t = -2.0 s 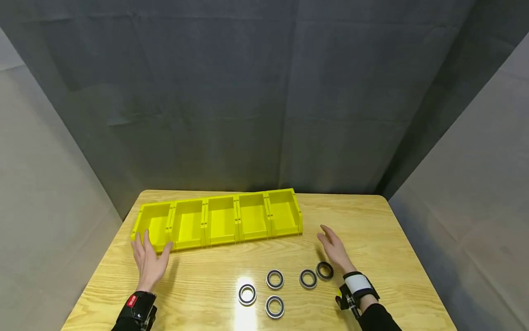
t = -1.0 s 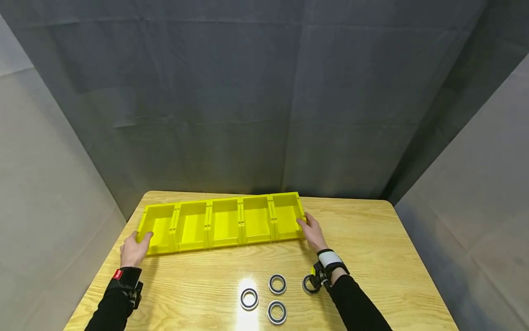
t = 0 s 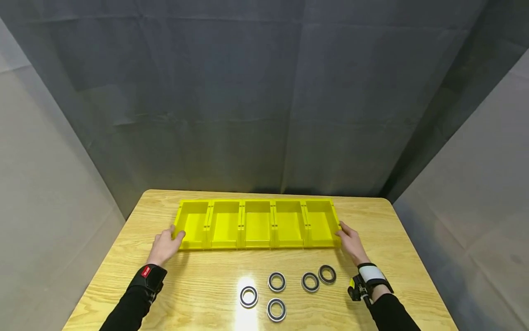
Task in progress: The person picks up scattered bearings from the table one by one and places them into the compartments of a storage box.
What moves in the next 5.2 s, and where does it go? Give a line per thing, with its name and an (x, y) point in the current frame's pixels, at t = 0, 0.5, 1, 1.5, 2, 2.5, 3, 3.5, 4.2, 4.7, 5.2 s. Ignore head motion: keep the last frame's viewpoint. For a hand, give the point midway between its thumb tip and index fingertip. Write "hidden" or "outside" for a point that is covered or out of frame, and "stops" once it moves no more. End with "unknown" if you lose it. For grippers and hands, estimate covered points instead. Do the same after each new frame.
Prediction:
yellow five-compartment storage box: (257, 224) (262, 226) (265, 233) stops
left hand: (181, 227) (185, 230) (187, 236) (219, 228) (239, 222) (235, 222) (230, 224) stops
right hand: (340, 225) (344, 228) (350, 236) (340, 246) (305, 266) (293, 270) (295, 272) (295, 280) (296, 284) (298, 288) (302, 287)

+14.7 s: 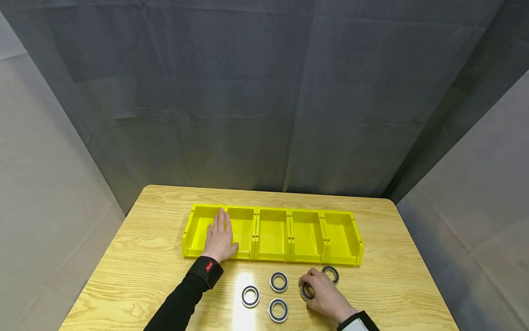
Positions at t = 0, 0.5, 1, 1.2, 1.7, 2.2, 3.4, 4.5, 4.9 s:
steel ring bearing with black seal: (308, 290) (308, 290) (307, 290) (307, 291) (306, 293) (307, 293) (301, 285) (291, 286) (291, 286)
right hand: (304, 293) (303, 293) (303, 293) (303, 294) (304, 295) (304, 296) (296, 284) (287, 285) (287, 285)

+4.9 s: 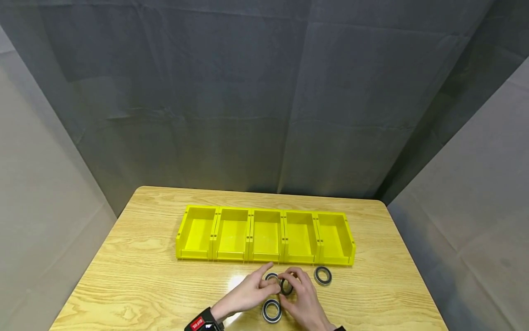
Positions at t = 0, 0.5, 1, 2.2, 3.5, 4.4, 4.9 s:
steel ring bearing with black seal: (285, 286) (284, 288) (283, 289) (283, 288) (271, 291) (271, 286) (270, 284)
left hand: (278, 272) (281, 275) (284, 276) (280, 273) (271, 278) stops
right hand: (281, 285) (279, 287) (278, 288) (279, 288) (267, 290) (269, 287) (271, 284)

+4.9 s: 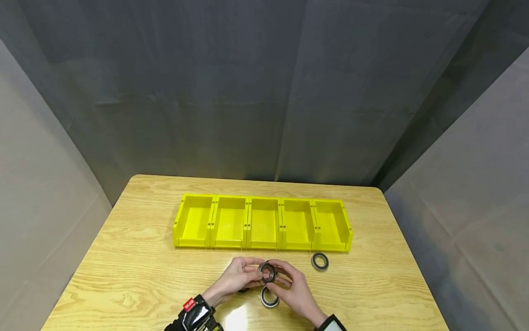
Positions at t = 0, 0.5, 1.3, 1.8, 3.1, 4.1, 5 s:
steel ring bearing with black seal: (268, 272) (270, 278) (287, 269) (328, 232) (324, 226) stops
left hand: (266, 265) (267, 266) (265, 257) (254, 242) (255, 237) (257, 220) (257, 222)
right hand: (269, 272) (266, 276) (283, 267) (323, 230) (323, 223) (309, 258) (312, 267)

